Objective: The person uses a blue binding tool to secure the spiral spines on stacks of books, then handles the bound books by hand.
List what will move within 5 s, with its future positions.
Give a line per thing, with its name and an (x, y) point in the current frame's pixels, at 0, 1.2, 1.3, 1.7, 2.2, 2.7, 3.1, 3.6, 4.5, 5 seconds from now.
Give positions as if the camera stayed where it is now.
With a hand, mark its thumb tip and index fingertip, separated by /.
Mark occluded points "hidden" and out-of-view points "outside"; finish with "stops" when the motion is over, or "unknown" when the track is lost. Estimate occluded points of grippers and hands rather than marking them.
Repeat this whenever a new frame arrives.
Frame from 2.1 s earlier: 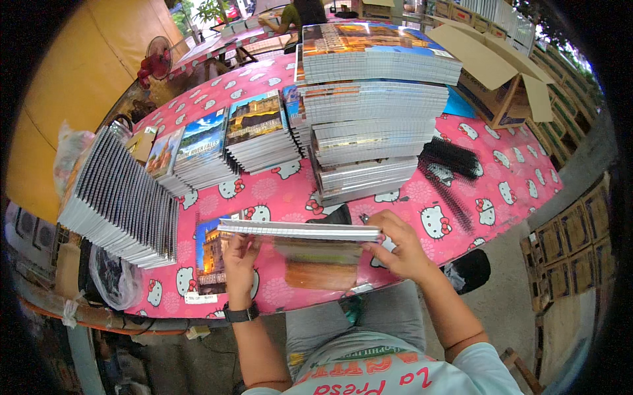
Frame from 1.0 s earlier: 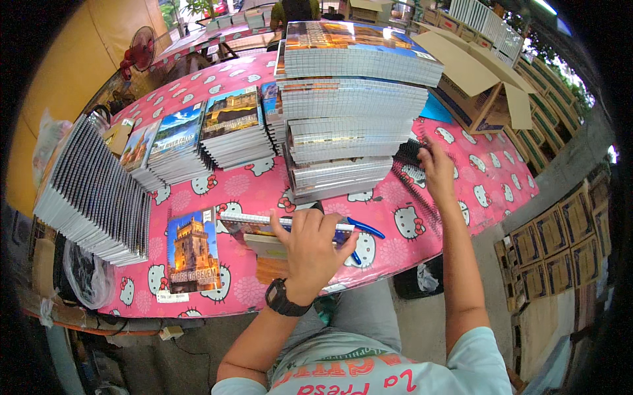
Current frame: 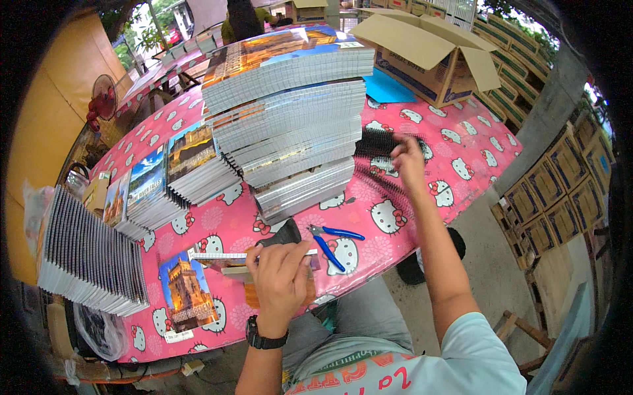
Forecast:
castle-cover notebook: (252, 261) (242, 265) (248, 264) (245, 262) (251, 257) (266, 257) (264, 257) (269, 253) (266, 252) (265, 259)
black rubber pad: (284, 234) (284, 234) (284, 234) (292, 242) (341, 219) (349, 242) (326, 233) (338, 223) (322, 287) (340, 229)
wooden book stand: (252, 283) (252, 283) (248, 286) (246, 284) (246, 281) (248, 288) (246, 290) (261, 289) (263, 290) (249, 288)
black spiral coil: (404, 153) (354, 260) (339, 272) (355, 287) (355, 275) (357, 267) (344, 263) (365, 255) (362, 267) (360, 275)
left hand: (304, 260)/(308, 246) (309, 269)/(309, 257) (314, 277)/(315, 263) (318, 276)/(313, 265) (321, 271)/(316, 262) (309, 273)/(292, 239) (305, 271)/(280, 231) (298, 263)/(289, 242) (296, 264)/(296, 248) (319, 270)/(316, 256)
right hand: (397, 157)/(394, 135) (340, 259)/(322, 249) (333, 243)/(320, 227) (313, 250)/(296, 230) (343, 232)/(352, 205) (350, 254)/(335, 236) (347, 246)/(326, 230) (353, 230)/(344, 211) (348, 307)/(326, 275) (372, 223)/(342, 222)

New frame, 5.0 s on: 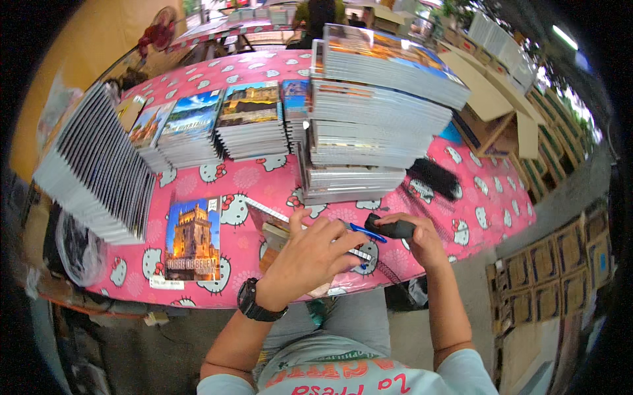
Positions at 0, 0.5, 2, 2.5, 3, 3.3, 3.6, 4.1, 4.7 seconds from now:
castle-cover notebook: (300, 233) (315, 241) (309, 243) (301, 231) (316, 236) (320, 235) (319, 237) (337, 245) (350, 257)
black rubber pad: (390, 228) (469, 253) (370, 225) (362, 228) (337, 219) (328, 202) (322, 202) (330, 220) (330, 220)
wooden book stand: (277, 255) (329, 275) (313, 272) (300, 264) stops
black spiral coil: (391, 276) hidden (376, 266) (369, 250) (352, 246) (339, 239) (328, 235) (340, 238) (359, 255)
left hand: (355, 259)/(356, 245) (332, 246)/(330, 237) (317, 248)/(312, 231) (295, 227)/(253, 182) (282, 221)/(258, 191) (276, 217)/(266, 195) (271, 215)/(265, 194) (293, 218)/(294, 200) (333, 252)/(332, 241)
right hand: (418, 232)/(382, 224) (479, 256)/(461, 238) (371, 240)/(359, 228) (365, 226)/(348, 223) (341, 215)/(335, 207) (337, 204)/(326, 203) (325, 203)/(313, 202) (362, 238)/(357, 221) (343, 263)/(354, 243)

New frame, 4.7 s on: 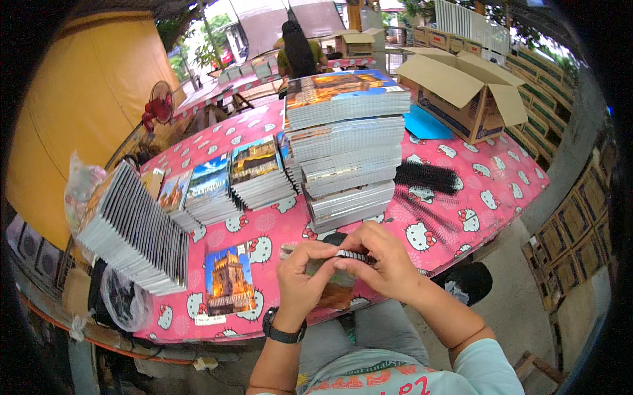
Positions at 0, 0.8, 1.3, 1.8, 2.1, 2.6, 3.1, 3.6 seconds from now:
castle-cover notebook: (351, 261) (212, 251) (232, 274) (232, 268) stops
castle-cover notebook: (344, 86) (344, 86) (366, 72) (326, 237) (306, 242) (309, 255) (314, 253) (310, 249)
black spiral coil: (353, 256) (214, 238) (211, 278) stops
black spiral coil: hidden hidden hidden hidden hidden (421, 205) (438, 206) (397, 264)
left hand: (338, 260)/(334, 251) (151, 229)/(165, 232) (263, 248)/(237, 228) (281, 240)/(270, 220) (270, 242)/(260, 223) (267, 238)/(265, 222) (367, 273)/(349, 237) (364, 272)/(365, 250)
right hand: (342, 265)/(348, 248) (441, 83)/(437, 83) (440, 71)/(442, 68) (372, 270)/(374, 255) (365, 274)/(363, 259) (417, 215)/(418, 209) (429, 180)/(419, 177) (390, 263)/(381, 254)

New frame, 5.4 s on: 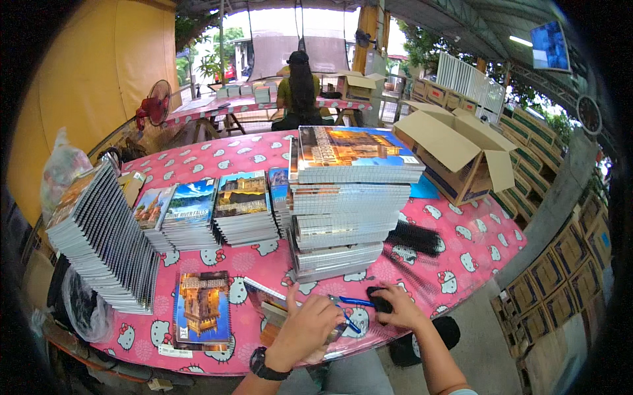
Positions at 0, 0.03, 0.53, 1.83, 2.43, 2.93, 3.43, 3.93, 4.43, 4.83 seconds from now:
castle-cover notebook: (292, 308) (290, 308) (287, 306) (297, 305) (305, 307) (307, 308) (331, 314) (335, 315) (334, 316) (189, 291)
black rubber pad: (380, 299) (378, 300) (378, 292) (331, 290) (303, 291) (293, 284) (351, 297) (350, 298) stops
black spiral coil: (371, 334) (370, 333) (377, 333) (357, 323) (337, 312) (316, 305) (335, 310) (340, 306) (329, 300) (225, 301)
left hand: (340, 322)/(341, 313) (339, 323)/(340, 314) (337, 323)/(334, 309) (273, 300)/(244, 269) (268, 293)/(257, 273) (268, 294)/(257, 273) (297, 304)/(291, 287) (323, 312)/(320, 301) (321, 305)/(317, 296) (159, 319)/(147, 312)
right hand: (375, 317)/(375, 290) (376, 320)/(374, 292) (377, 310)/(378, 288) (336, 296)/(329, 285) (326, 290)/(315, 282) (306, 287)/(299, 284) (358, 312)/(355, 291) (332, 316)/(339, 303) (336, 311)/(335, 292) (430, 217)/(428, 201)

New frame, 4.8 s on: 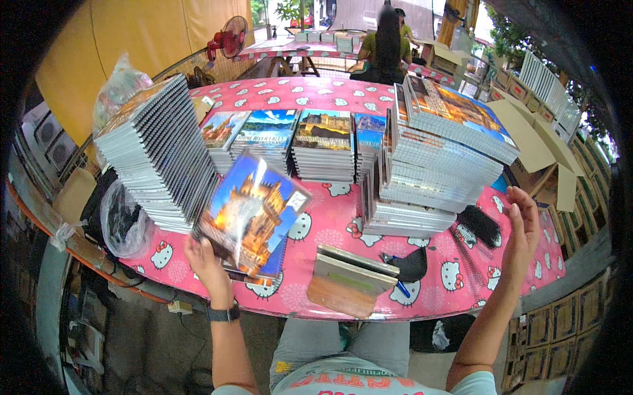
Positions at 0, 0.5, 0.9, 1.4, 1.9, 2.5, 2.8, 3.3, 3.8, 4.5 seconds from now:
castle-cover notebook: (251, 215) (262, 231) (254, 236) stops
castle-cover notebook: (462, 112) (462, 112) (505, 109) (378, 240) (339, 259) (339, 259) (350, 257) (343, 258) (341, 259) (346, 256)
black rubber pad: (409, 265) (409, 265) (409, 265) (409, 265) (409, 265) (409, 265) (409, 265) (409, 265) (409, 265) (426, 263)
black spiral coil: hidden hidden hidden hidden hidden (460, 240) (490, 240) (434, 298) (424, 297) (408, 306)
left hand: (210, 238)/(198, 230) (253, 255)/(237, 238) (258, 240)/(223, 214) (319, 237)/(320, 224) (302, 225)/(298, 209) (301, 220)/(307, 220) (319, 230)/(302, 203) (398, 287)/(393, 268) (388, 288)/(395, 276) (301, 225)/(287, 202)
right hand: (516, 205)/(516, 189) (511, 127)/(505, 133) (545, 142)/(544, 133) (414, 269)/(419, 257) (390, 296)/(394, 263) (462, 238)/(465, 239) (490, 230)/(495, 220) (418, 289)/(413, 275) (411, 291)/(404, 282) (417, 277)/(431, 247)

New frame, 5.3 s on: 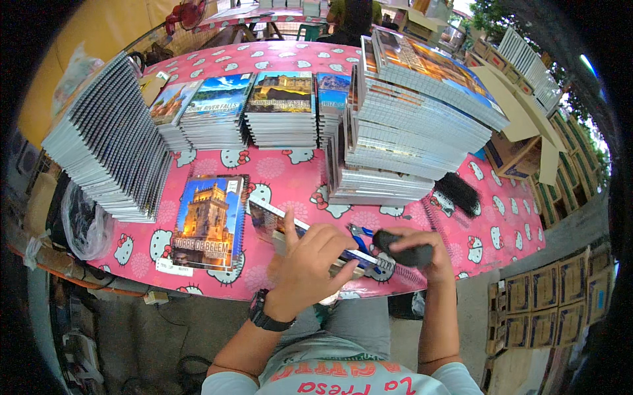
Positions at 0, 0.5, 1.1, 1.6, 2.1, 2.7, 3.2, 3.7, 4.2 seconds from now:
castle-cover notebook: (312, 237) (310, 239) (310, 235) (308, 227) (317, 234) (319, 234) (337, 240) (334, 249) (184, 215)
black rubber pad: (404, 248) (405, 249) (355, 226) (337, 216) (317, 210) (295, 207) (298, 228) stops
black spiral coil: (401, 273) (394, 279) (381, 261) (370, 244) (349, 234) (337, 229) (341, 222) (337, 227) (209, 208)
left hand: (356, 263)/(351, 244) (355, 265)/(347, 242) (331, 255)/(318, 215) (285, 220)/(237, 181) (269, 216)/(259, 192) (270, 216)/(263, 193) (335, 240)/(325, 219) (340, 242)/(330, 227) (161, 145)/(166, 145)
right hand: (428, 251)/(384, 243) (403, 251)/(376, 242) (374, 232)/(358, 227) (359, 221)/(349, 213) (341, 216)/(335, 201) (320, 219)/(312, 203) (338, 255)/(342, 221) (340, 255)/(347, 230) (510, 123)/(513, 113)

